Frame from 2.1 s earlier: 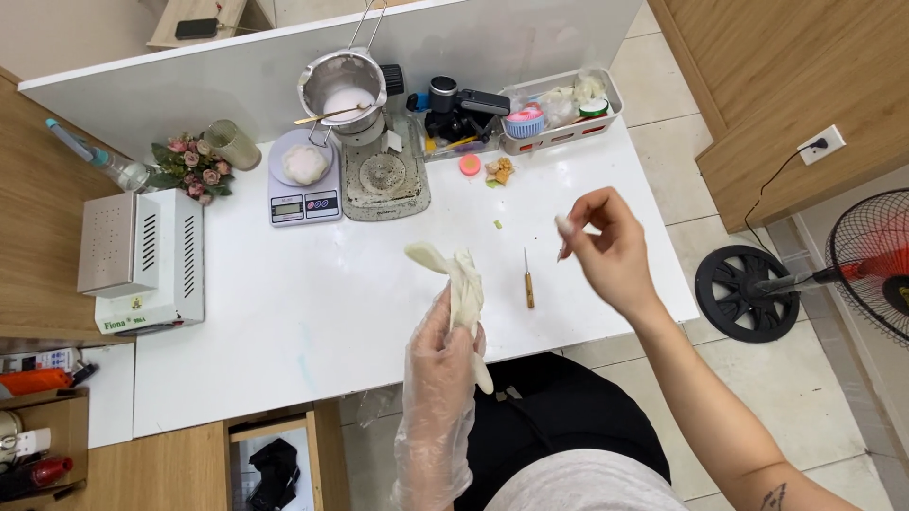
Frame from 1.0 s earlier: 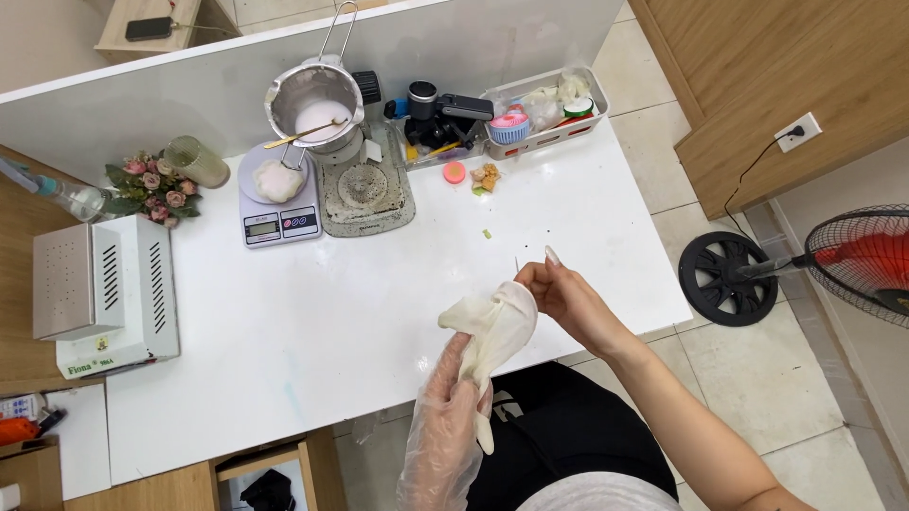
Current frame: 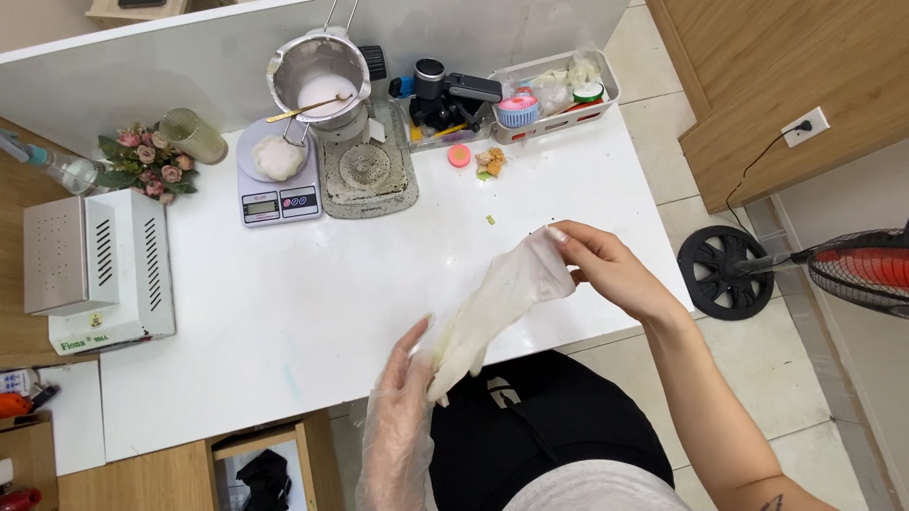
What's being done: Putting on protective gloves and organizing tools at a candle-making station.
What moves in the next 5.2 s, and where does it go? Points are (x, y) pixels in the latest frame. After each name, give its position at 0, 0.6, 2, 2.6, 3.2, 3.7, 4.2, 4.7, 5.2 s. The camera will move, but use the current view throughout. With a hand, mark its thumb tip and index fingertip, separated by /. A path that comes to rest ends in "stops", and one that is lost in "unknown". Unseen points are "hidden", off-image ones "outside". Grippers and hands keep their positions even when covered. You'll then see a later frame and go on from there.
cream latex glove: (497, 301) (489, 268) (439, 262) (402, 316) (411, 340) (438, 318) (447, 323) (427, 312) (393, 305)
left hand: (423, 347)/(424, 329) (526, 323)/(506, 296) (486, 322)/(464, 290) (372, 357)/(385, 317) (407, 354)/(418, 337) (424, 338)/(436, 314) (420, 343)/(440, 322) (415, 329)/(422, 313) (387, 308)/(397, 290)
right hand: (559, 235)/(536, 239) (494, 308)/(488, 283) (427, 335)/(439, 285) (476, 371)/(470, 346) (453, 366)/(458, 316) (451, 357)/(459, 351) (455, 373)/(461, 366) (451, 386)/(454, 378) (440, 377)/(442, 371)

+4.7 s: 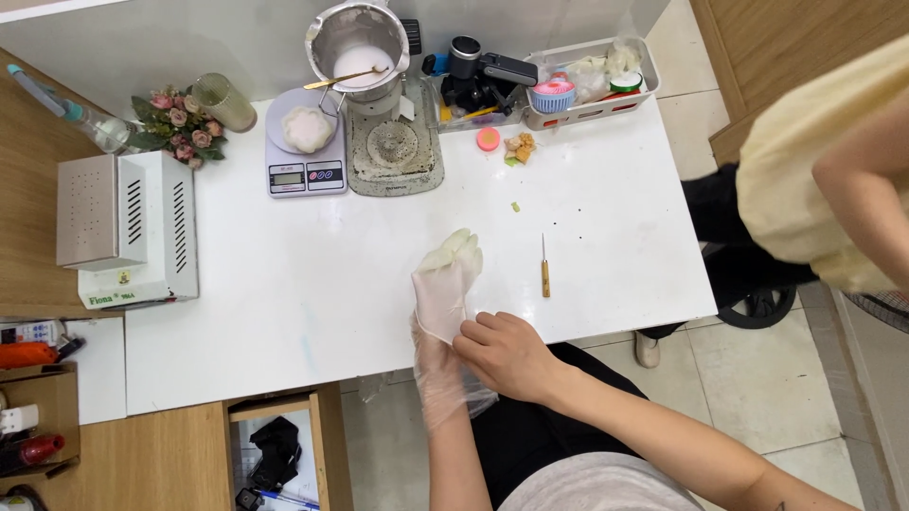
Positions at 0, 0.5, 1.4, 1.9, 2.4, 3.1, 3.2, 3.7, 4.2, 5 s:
cream latex glove: (445, 284) (411, 273) (441, 310) (447, 311) (427, 302) (423, 290) (428, 287) (416, 286) (424, 253) (435, 231)
left hand: (430, 300)/(438, 285) (406, 276)/(415, 260) (422, 287)/(433, 268) (485, 299)/(463, 281) (475, 265)/(458, 252) (421, 261)/(403, 268) (417, 276)/(400, 266) (367, 293)/(364, 261) (374, 220)/(397, 188) (426, 197)/(418, 180)
right hand: (464, 359)/(468, 351) (454, 349)/(456, 343) (480, 253)/(471, 257) (492, 237)/(495, 251) (509, 236)/(500, 207) (467, 325)/(472, 312) (477, 313)/(482, 301) (475, 308)/(473, 286) (476, 341)/(480, 333) (497, 244)/(492, 240)

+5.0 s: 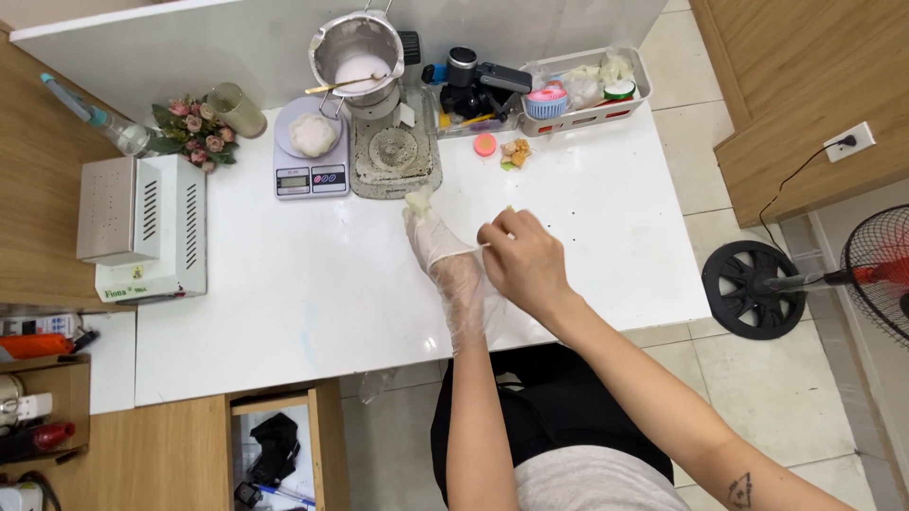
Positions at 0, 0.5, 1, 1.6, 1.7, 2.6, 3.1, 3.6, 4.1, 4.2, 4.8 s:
cream latex glove: (433, 234) (445, 221) (429, 225) (565, 229) (588, 217) (659, 325) (516, 230) (475, 253) (464, 237) (464, 235) (457, 233)
left hand: (424, 201)/(418, 187) (410, 185)/(447, 172) (371, 189)/(391, 156) (445, 187)/(554, 98) (447, 186)/(597, 86) (657, 267)/(703, 146) (568, 198)/(523, 154) (482, 251)/(468, 237) (481, 232)/(453, 212) (476, 228)/(453, 206) (480, 226)/(450, 190)
right hand: (492, 246)/(487, 241) (461, 286)/(467, 290) (461, 298)/(465, 301) (501, 280)/(521, 253) (508, 309)/(518, 284) (556, 376)/(573, 362) (542, 300)/(554, 281) (507, 290)/(506, 278) (488, 328)/(464, 281) (471, 357)/(465, 292) (496, 300)/(493, 281)

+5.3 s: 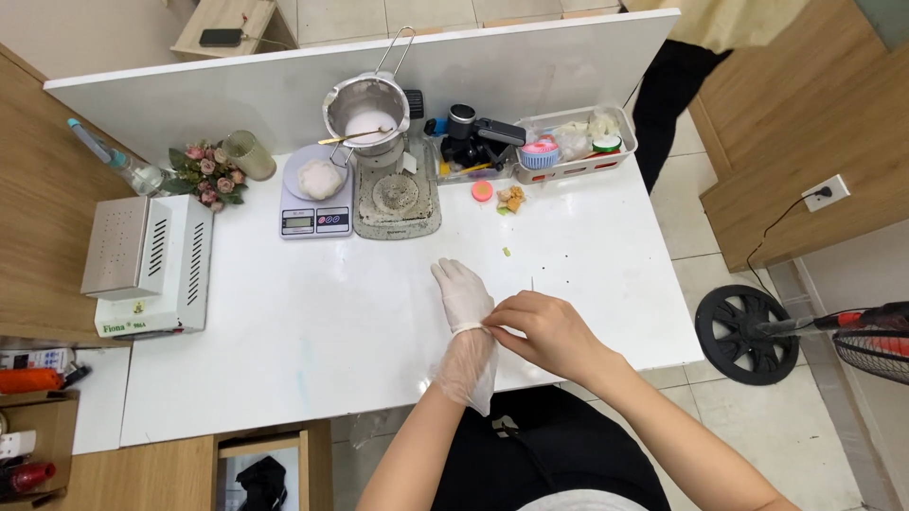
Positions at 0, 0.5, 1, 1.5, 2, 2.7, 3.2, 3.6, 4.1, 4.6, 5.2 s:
cream latex glove: (463, 295) (460, 296) (474, 292) (483, 307) (474, 305) (484, 307) (489, 311) (458, 287) (452, 294) (450, 309) (451, 304)
left hand: (469, 287)/(453, 274) (465, 294)/(453, 285) (472, 295)/(465, 288) (497, 310)/(479, 293) (501, 314)/(476, 298) (523, 325)/(520, 307) (517, 331)/(502, 327) (467, 275)/(450, 268) (459, 277)/(436, 271) (481, 287)/(451, 260) (364, 256)/(418, 191)
right hand: (494, 330)/(489, 320) (488, 332)/(491, 318) (511, 313)/(500, 319) (508, 335)/(512, 327) (506, 322)/(504, 307) (508, 338)/(502, 332) (489, 351)/(484, 342) (484, 330)/(483, 313) (495, 338)/(503, 333) (476, 382)/(474, 372) (533, 354)/(546, 341)

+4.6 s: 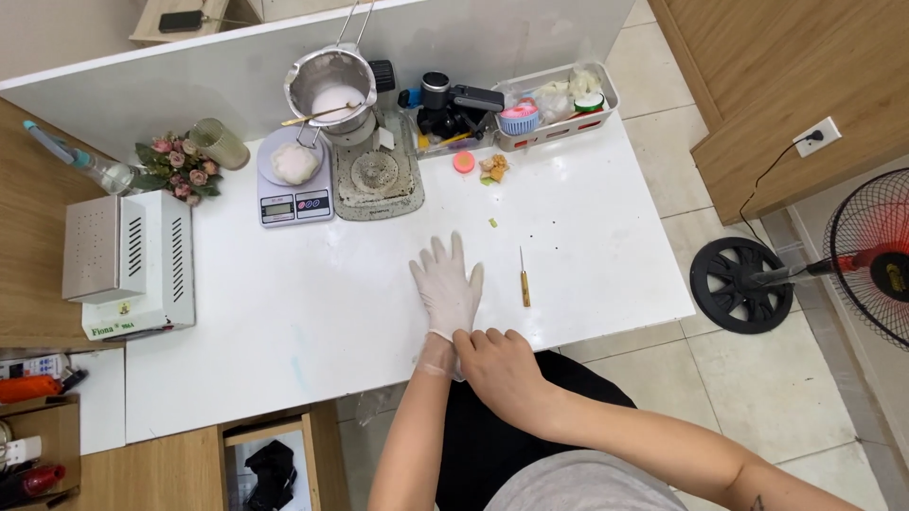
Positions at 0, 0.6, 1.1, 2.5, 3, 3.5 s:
cream latex glove: (447, 291) (444, 289) (410, 270) (383, 229) hidden hidden
cream latex glove: (584, 82) (584, 82) (584, 82) (584, 82) (587, 81) (621, 70)
left hand: (478, 267)/(446, 241) (351, 246)/(402, 174) (313, 226)/(355, 149) (295, 230)/(324, 146) unknown
right hand: (478, 363)/(475, 353) (531, 335)/(543, 320) (474, 369)/(481, 363) (499, 312)/(483, 300) (592, 112)/(589, 77) (605, 98)/(629, 81)

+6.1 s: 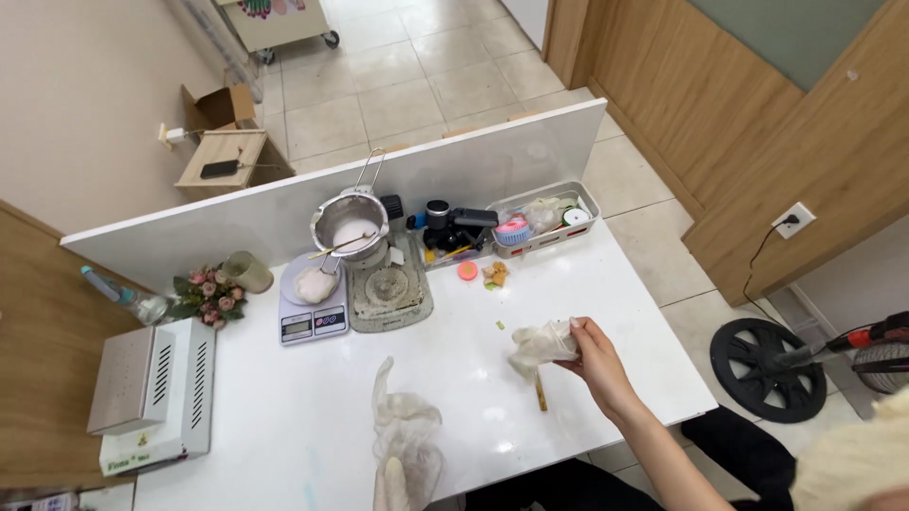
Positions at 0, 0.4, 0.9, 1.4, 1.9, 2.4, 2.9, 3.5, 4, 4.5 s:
cream latex glove: (393, 485) outside outside outside (466, 509) (505, 501) (527, 499) (540, 483) (551, 455) (564, 450)
cream latex glove: (541, 345) (408, 397) stops
clear plastic glove: (405, 426) (448, 417) (489, 396) (465, 386) (461, 376) (492, 356) (536, 356) (546, 339) (559, 319) (576, 318)
left hand: (392, 460)/(397, 437) (418, 442)/(428, 439) (456, 438)/(477, 437) (439, 437)/(440, 410) (458, 430)/(463, 406) (517, 432)/(490, 407) (548, 432)/(518, 391) (560, 420)/(529, 387) (572, 395)/(555, 366) (589, 401)/(585, 378)
right hand: (577, 322)/(561, 332) (527, 358)/(521, 346) (529, 357)/(530, 361) (541, 342)/(526, 361) (494, 421)/(471, 389) (527, 379)/(501, 360) (570, 345)/(523, 335) (576, 323)/(534, 309) (600, 320)/(551, 293) (548, 334)/(543, 293)

